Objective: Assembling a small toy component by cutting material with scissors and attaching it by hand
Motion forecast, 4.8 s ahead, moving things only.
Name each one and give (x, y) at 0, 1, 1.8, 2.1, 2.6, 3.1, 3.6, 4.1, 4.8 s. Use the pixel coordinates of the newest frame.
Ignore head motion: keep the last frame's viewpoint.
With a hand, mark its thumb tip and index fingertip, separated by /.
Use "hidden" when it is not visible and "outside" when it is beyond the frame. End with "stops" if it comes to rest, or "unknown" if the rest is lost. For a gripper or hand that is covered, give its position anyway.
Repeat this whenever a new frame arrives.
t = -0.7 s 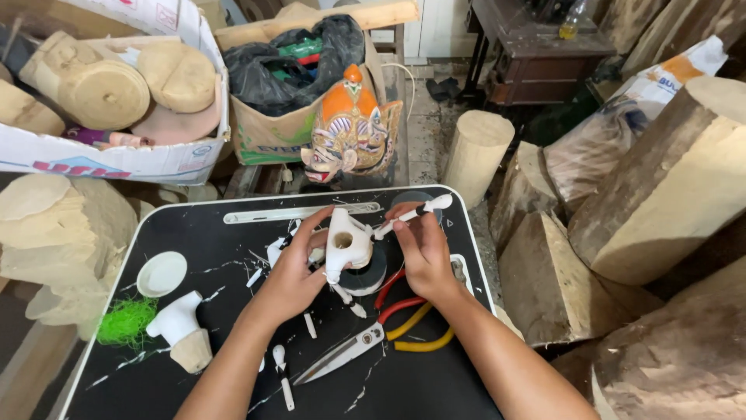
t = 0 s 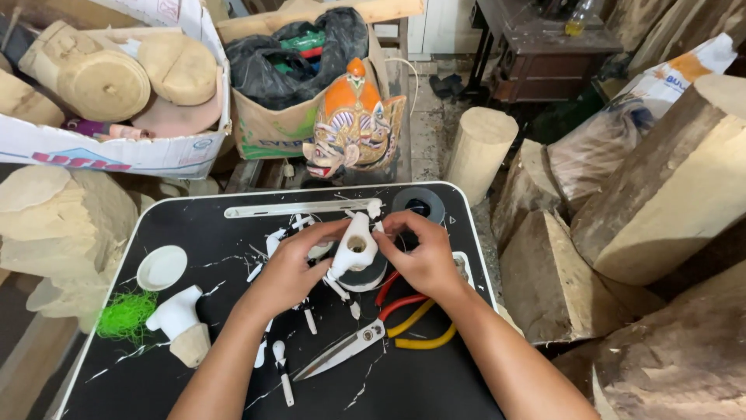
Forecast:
white puppet torso with jointed arms: (354, 247) (352, 246) (336, 242) stops
left hand: (335, 264)/(350, 222) (356, 267)/(349, 213) (349, 261)/(337, 221) (347, 259)/(337, 214) (348, 261)/(354, 221) (346, 261)/(354, 219) (347, 263)/(340, 212) (353, 266)/(338, 237) (346, 257)/(337, 248)
right hand: (375, 235)/(383, 227) (376, 236)/(385, 232) (378, 243)/(388, 240) (379, 249)/(388, 246) (376, 254)/(384, 249) (374, 252)/(384, 248) (377, 246)/(385, 243) (365, 250)/(372, 249) (354, 263)/(359, 249)

